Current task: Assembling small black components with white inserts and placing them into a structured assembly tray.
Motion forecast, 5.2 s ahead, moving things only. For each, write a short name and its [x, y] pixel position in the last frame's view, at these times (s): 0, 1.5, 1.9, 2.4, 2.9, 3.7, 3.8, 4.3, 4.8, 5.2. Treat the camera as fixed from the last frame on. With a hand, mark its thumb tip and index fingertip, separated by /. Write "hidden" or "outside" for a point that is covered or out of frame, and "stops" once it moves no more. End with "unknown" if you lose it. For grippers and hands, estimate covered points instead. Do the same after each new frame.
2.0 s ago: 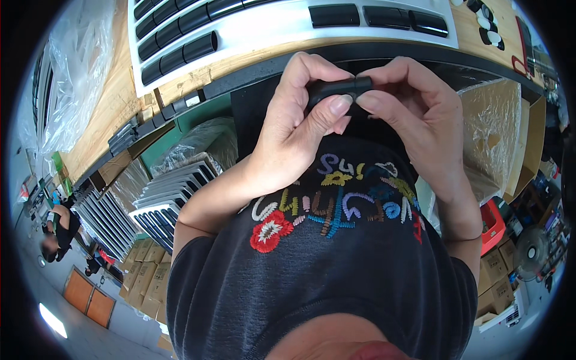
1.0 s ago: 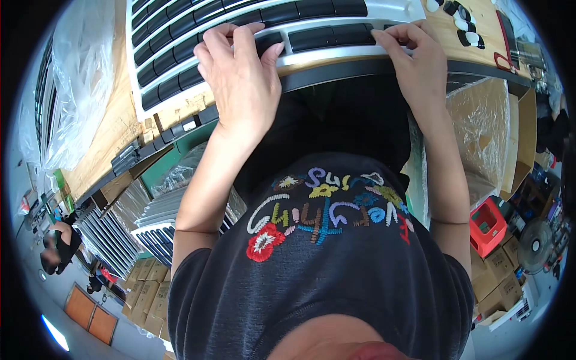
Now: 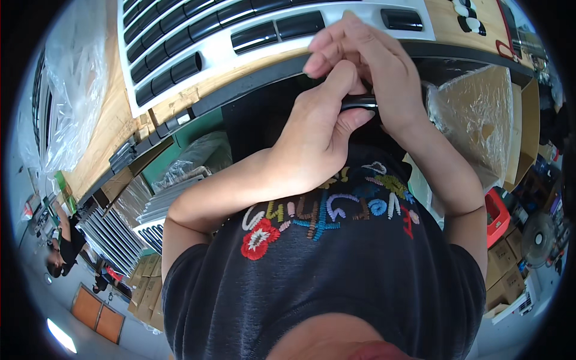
glossy black tube: [357, 103] [344, 16] stops
glossy black cap: [185, 67] [354, 48] [358, 56] [340, 97] [423, 20] [387, 14] stops
glossy black cap: [162, 83] [162, 83] [162, 83] [162, 83] [166, 70] [292, 42] [316, 42] [304, 55] [315, 81] [323, 108]
black base with white insert: hidden hidden [399, 62] [372, 100] [442, 27] [399, 16] stops
black base with white insert: hidden hidden hidden hidden hidden [470, 25] [469, 21] [347, 51] [356, 82] [356, 114]
left hand: [363, 114]/[359, 96] [341, 51]/[347, 38] [364, 60]/[356, 47] [356, 106]/[345, 94] [176, 77]/[183, 60] [299, 52]/[300, 29] [314, 41]/[322, 23] [317, 52]/[322, 41] [337, 78]/[339, 67] [341, 99]/[350, 94]
right hand: [355, 17]/[316, 51] outside [399, 80]/[415, 86] [371, 113]/[394, 121] [443, 27]/[448, 41] [466, 19]/[479, 20] [467, 13]/[468, 12] [342, 57]/[345, 31] outside/[325, 1] [447, 51]/[285, 34]

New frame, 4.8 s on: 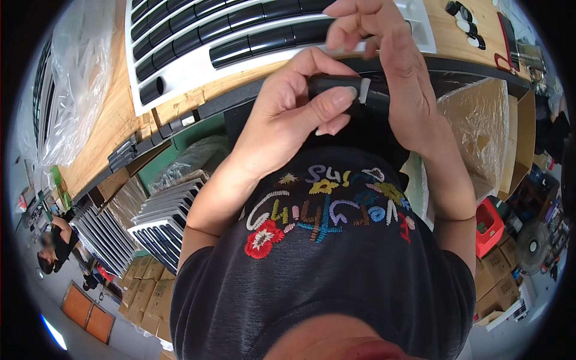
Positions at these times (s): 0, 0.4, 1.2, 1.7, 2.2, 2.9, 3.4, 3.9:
glossy black cap: [333, 91] [338, 117] [340, 115] [292, 76] [309, 60] [423, 32] [372, 26] [372, 26]
glossy black cap: [151, 90] [151, 90] [151, 90] [151, 90] [151, 90] [152, 88] [239, 54] [323, 47]
black base with white insert: [374, 94] [372, 124] [362, 121] [321, 69] [342, 58] [439, 36] [387, 26] [387, 26]
black base with white insert: hidden hidden hidden hidden hidden hidden outside [378, 44]
left hand: [349, 89]/[350, 78] [351, 108]/[360, 105] [353, 119]/[349, 107] [305, 79]/[293, 64] [305, 72]/[299, 55] [147, 103]/[153, 85] [239, 61]/[226, 43] [325, 45]/[321, 28]
right hand: [419, 15]/[343, 14] [456, 72]/[303, 43] [355, 46]/[321, 73] [342, 71]/[337, 56] [343, 66]/[350, 45] [435, 29]/[439, 28] outside [404, 37]/[390, 26]

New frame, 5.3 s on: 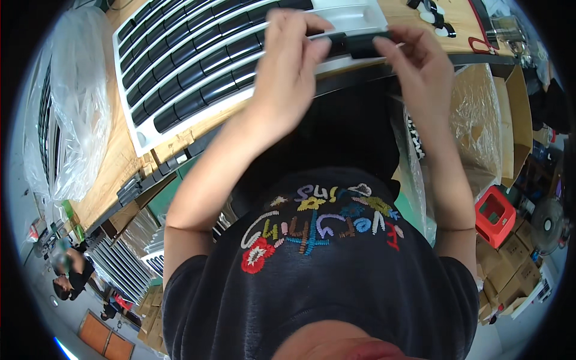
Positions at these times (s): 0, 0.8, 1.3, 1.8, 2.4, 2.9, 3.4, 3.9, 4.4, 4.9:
glossy black cap: [365, 46] [330, 47] stops
glossy black cap: hidden [311, 50] [308, 84] [311, 119] [397, 38] [363, 38] [363, 38] [363, 38] [367, 40] hidden
glossy black cap: [275, 35] [275, 35] [275, 35] [275, 35] [283, 35] [273, 30] [310, 64] [302, 53] [304, 57] [323, 72]
black base with white insert: [387, 43] [365, 44] [365, 44] [365, 44] [365, 44] hidden hidden hidden hidden hidden
black base with white insert: hidden [448, 34] [353, 87] [343, 119] [415, 38] [374, 36] [374, 36] [374, 36] hidden hidden
black base with white insert: hidden hidden hidden hidden hidden hidden [397, 33] [408, 57] [391, 50] [351, 69]
left hand: [321, 44]/[328, 30] [316, 52]/[297, 26] [322, 90]/[313, 70] [332, 127]/[324, 110] [296, 30]/[305, 16] [283, 27]/[277, 12] [325, 68]/[318, 52] [318, 51]/[310, 37] [317, 56]/[314, 43] [336, 68]/[338, 51]
right hand: [381, 43]/[390, 31] [450, 32]/[458, 38] [363, 97]/[381, 104] [345, 129]/[366, 134] [418, 33]/[423, 40] [406, 17]/[412, 15] [404, 32]/[408, 21] [395, 28]/[403, 38] [379, 35]/[389, 42] [358, 50]/[359, 38]

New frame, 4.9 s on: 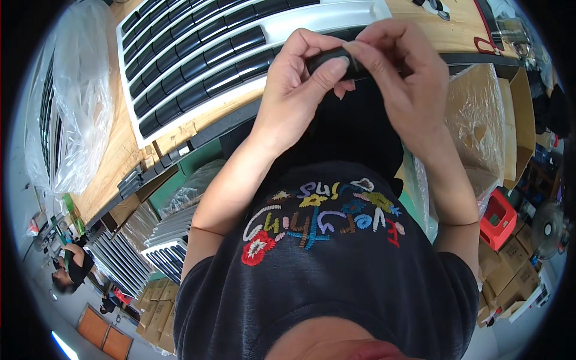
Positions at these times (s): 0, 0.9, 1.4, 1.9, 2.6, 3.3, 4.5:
glossy black cap: [328, 64] [338, 89] [357, 14] [309, 20] stops
glossy black cap: [248, 39] [248, 39] [248, 38] [284, 41] [304, 74] [310, 106] [354, 53]
black base with white insert: [356, 61] [364, 87] [373, 12] [324, 17] stops
black base with white insert: hidden hidden hidden outside [346, 73] [346, 107] [373, 48]
left hand: [341, 62]/[343, 45] [348, 87]/[342, 69] [250, 38]/[260, 29] [296, 43]/[291, 29] [318, 75]/[314, 63] [320, 108]/[313, 94] [361, 62]/[359, 52]
right hand: [363, 44]/[364, 31] [357, 30]/[324, 45] [372, 1]/[384, 2] outside [345, 83]/[360, 91] [344, 116]/[359, 122] [389, 22]/[375, 32]

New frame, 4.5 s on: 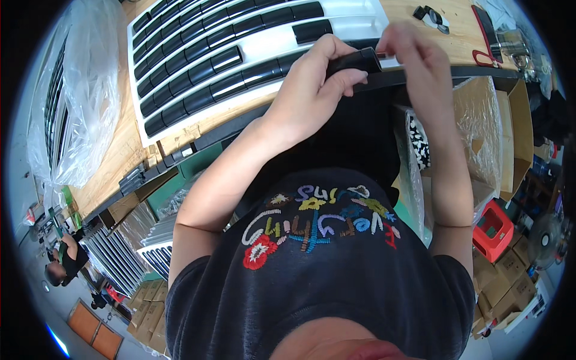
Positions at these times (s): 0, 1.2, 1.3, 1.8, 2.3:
glossy black cap: [353, 64] [356, 27] stops
glossy black cap: [226, 59] [231, 44] [230, 43] [306, 61] [298, 96]
black base with white insert: [372, 59] [369, 25] stops
black base with white insert: hidden [436, 16] [435, 16] [359, 47] [333, 86]
left hand: [358, 73]/[357, 63] [227, 50]/[231, 42] [229, 48]/[230, 40] [307, 60]/[314, 45] [311, 78]/[317, 80]
right hand: [386, 34]/[373, 44] [416, 7]/[424, 5] [419, 7]/[428, 6] [383, 37]/[376, 27] [341, 78]/[329, 70]

